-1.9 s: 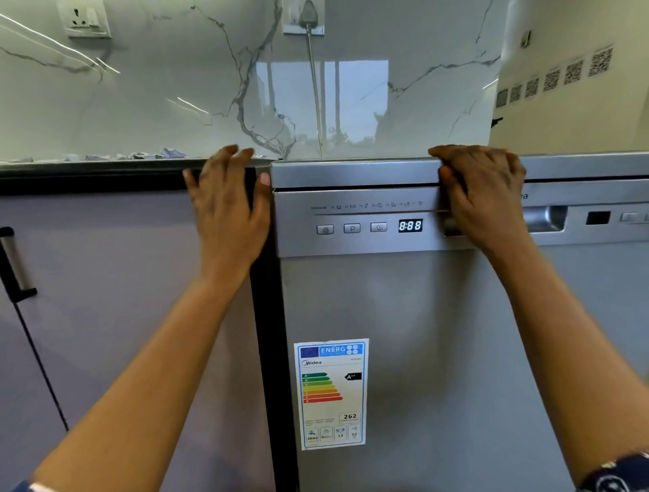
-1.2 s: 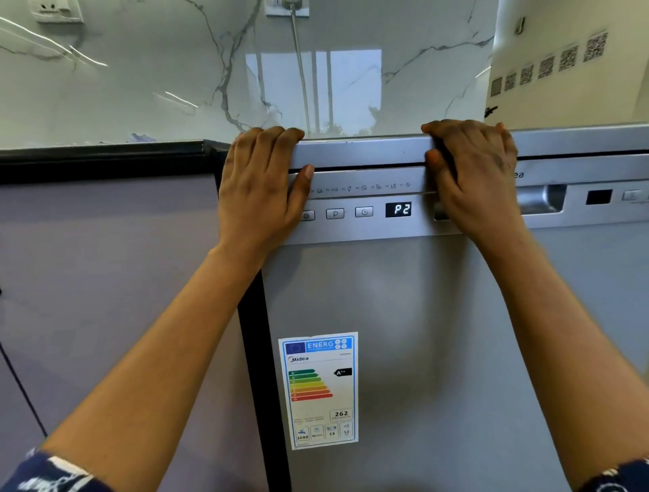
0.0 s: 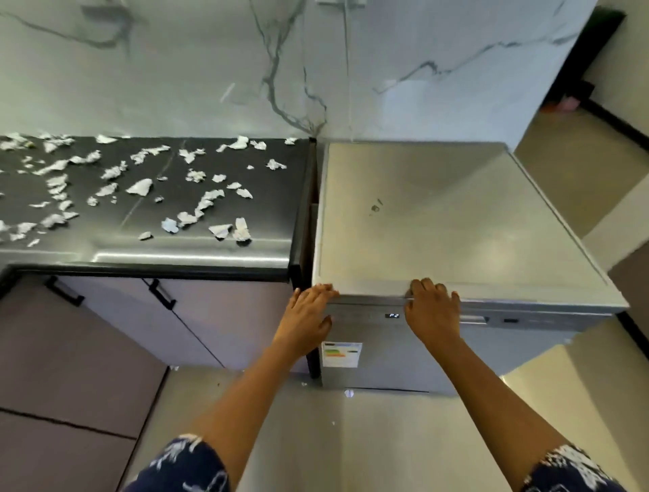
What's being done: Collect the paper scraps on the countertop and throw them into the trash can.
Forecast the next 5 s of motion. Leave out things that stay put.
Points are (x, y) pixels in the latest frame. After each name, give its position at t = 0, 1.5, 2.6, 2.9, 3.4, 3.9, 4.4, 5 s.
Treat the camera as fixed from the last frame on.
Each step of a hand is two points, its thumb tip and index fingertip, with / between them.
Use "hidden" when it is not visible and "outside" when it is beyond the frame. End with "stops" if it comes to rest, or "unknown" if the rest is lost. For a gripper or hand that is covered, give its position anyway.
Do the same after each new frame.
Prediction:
bunch of white paper scraps: (137, 187) (121, 159) (158, 162) (165, 173) (156, 178) (110, 168) (100, 170) (92, 186)
left hand: (330, 314)/(334, 287) (144, 193)/(120, 187) (135, 185)/(115, 181) (123, 196)/(94, 196) (81, 188)/(66, 190) (81, 175)/(88, 174) (73, 174)/(81, 175) outside
right hand: (412, 300)/(414, 292) (263, 166)/(280, 153) (233, 133)/(234, 135) (187, 152)/(186, 151) (182, 148)/(181, 150) (146, 158)/(143, 158) (117, 172)/(112, 172) (34, 234)/(23, 231)

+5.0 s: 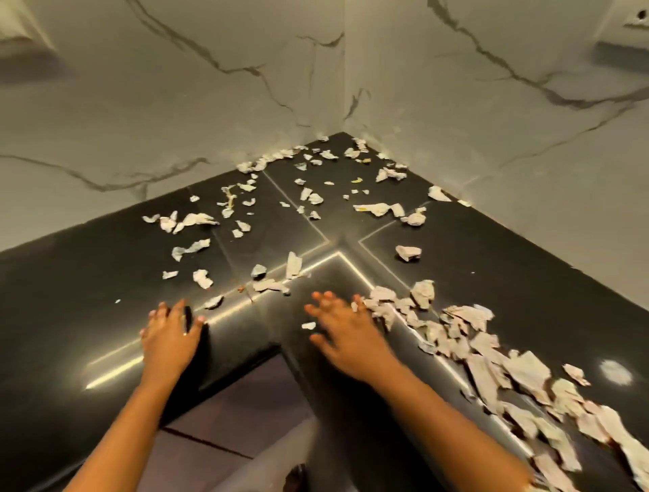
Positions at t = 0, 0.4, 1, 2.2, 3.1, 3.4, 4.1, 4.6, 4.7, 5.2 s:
bunch of white paper scraps: (406, 304) (374, 269) (348, 250) (316, 219) (329, 215) (320, 215) (328, 217) (333, 219) (330, 216) (324, 216)
left hand: (201, 319)/(182, 305) (242, 275)/(227, 256) (181, 261)/(163, 252) (190, 225)/(171, 209) (267, 189)/(260, 180) (278, 190)/(285, 185) (278, 193)/(276, 182) (292, 184)/(297, 181) (292, 185)/(299, 179) (306, 171)/(316, 164)
right hand: (315, 340)/(309, 315) (311, 274)/(325, 252) (257, 269)/(259, 251) (255, 235)/(269, 214) (373, 193)/(387, 184) (372, 202)/(372, 196) (385, 182)/(386, 178) (394, 182)/(391, 185) (397, 172)/(399, 172) (350, 166)/(347, 170)

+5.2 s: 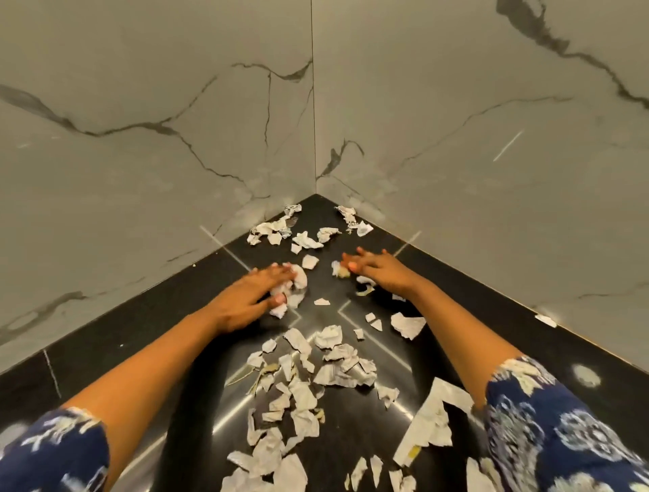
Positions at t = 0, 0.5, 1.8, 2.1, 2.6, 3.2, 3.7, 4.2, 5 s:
bunch of white paper scraps: (324, 365) (318, 326) (329, 372) (323, 374) (321, 381) (313, 405) (306, 407) (307, 456) (349, 409)
left hand: (284, 297)/(295, 268) (286, 233)/(289, 225) (230, 270)/(214, 250) (277, 300)/(292, 286) (247, 309)/(261, 294) (251, 385)/(261, 341) (207, 428)/(215, 363) outside (248, 337)/(231, 316)
right hand: (351, 265)/(342, 266) (330, 232)/(324, 229) (359, 260)/(347, 284) (394, 248)/(369, 264) (378, 254)/(367, 258) (333, 355)/(327, 324) (303, 354)/(305, 324) outside/(260, 461) (503, 385)/(524, 354)

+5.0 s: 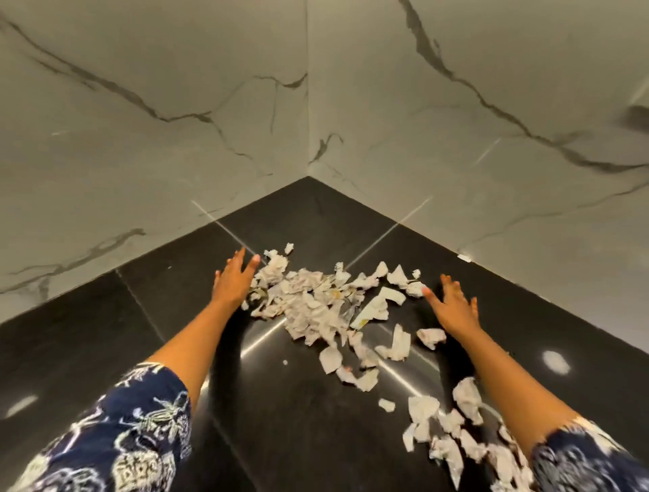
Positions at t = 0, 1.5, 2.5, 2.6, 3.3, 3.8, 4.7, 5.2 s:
bunch of white paper scraps: (324, 307) (368, 374) (431, 445) (437, 451) (504, 483) outside outside outside
left hand: (258, 258)/(245, 250) (261, 318)/(262, 299) (400, 326)/(386, 300) (417, 357)/(410, 326) (446, 419)/(418, 378) (477, 478)/(432, 409) outside outside/(402, 460)
right hand: (424, 289)/(443, 275) (423, 297)/(416, 286) (497, 355)/(497, 329) (496, 381)/(487, 346) outside outside outside outside

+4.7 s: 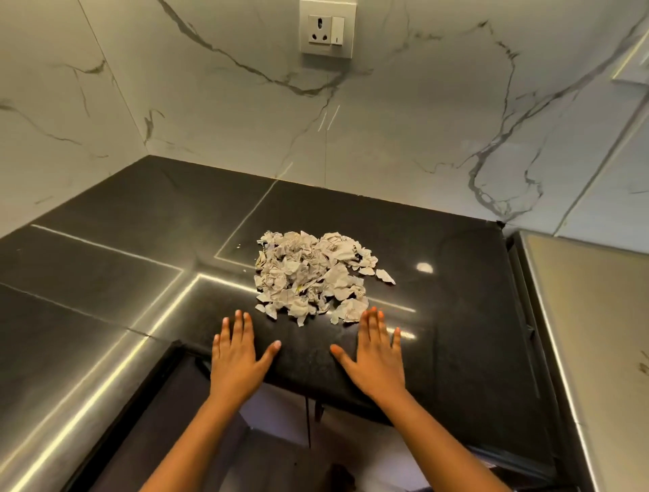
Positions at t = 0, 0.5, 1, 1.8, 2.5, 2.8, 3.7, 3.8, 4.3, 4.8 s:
bunch of white paper scraps: (309, 276) (308, 268) (306, 268) (303, 274) (300, 278) (305, 272) (321, 234) (323, 233) (322, 235) (281, 236)
left hand: (274, 339)/(242, 311) (273, 304)/(236, 284) (239, 243)/(220, 243) (278, 206)/(284, 215) (222, 245)/(241, 249) (241, 257)/(246, 253) (297, 235)/(306, 229) (298, 231)/(308, 228) (298, 226)/(304, 225) (246, 225)/(262, 219)
right hand: (335, 345)/(371, 306) (378, 288)/(405, 274) (358, 229)/(369, 224) (314, 200)/(306, 215) (292, 230)/(287, 243) (361, 249)/(363, 244) (335, 231)/(324, 228) (338, 229)/(326, 229) (338, 229)/(327, 227) (302, 211)/(287, 216)

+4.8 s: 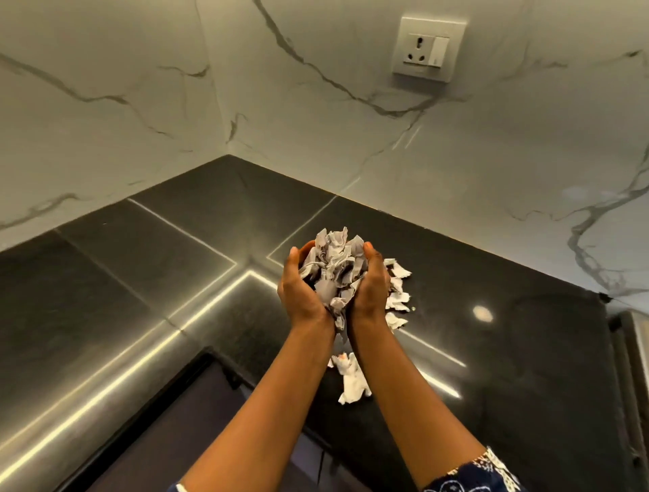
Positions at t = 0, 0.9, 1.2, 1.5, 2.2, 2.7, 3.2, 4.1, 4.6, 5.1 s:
bunch of white paper scraps: (333, 272) outside outside outside outside hidden hidden hidden hidden hidden
smaller bunch of white paper scraps: (390, 304) (390, 304) (390, 304) (390, 304) (390, 304) (390, 304) (368, 286) (365, 278) (375, 288) (368, 308)
left hand: (300, 249)/(318, 243) outside outside outside outside (321, 434)/(308, 393) (341, 323)/(315, 296) (302, 302)/(286, 277) (331, 256)/(337, 248) (356, 250)/(364, 256)
right hand: (361, 244)/(344, 245) outside outside outside outside (361, 425)/(364, 392) (365, 329)/(366, 305) (363, 307)/(357, 288) (416, 255)/(422, 253) (402, 256)/(379, 262)

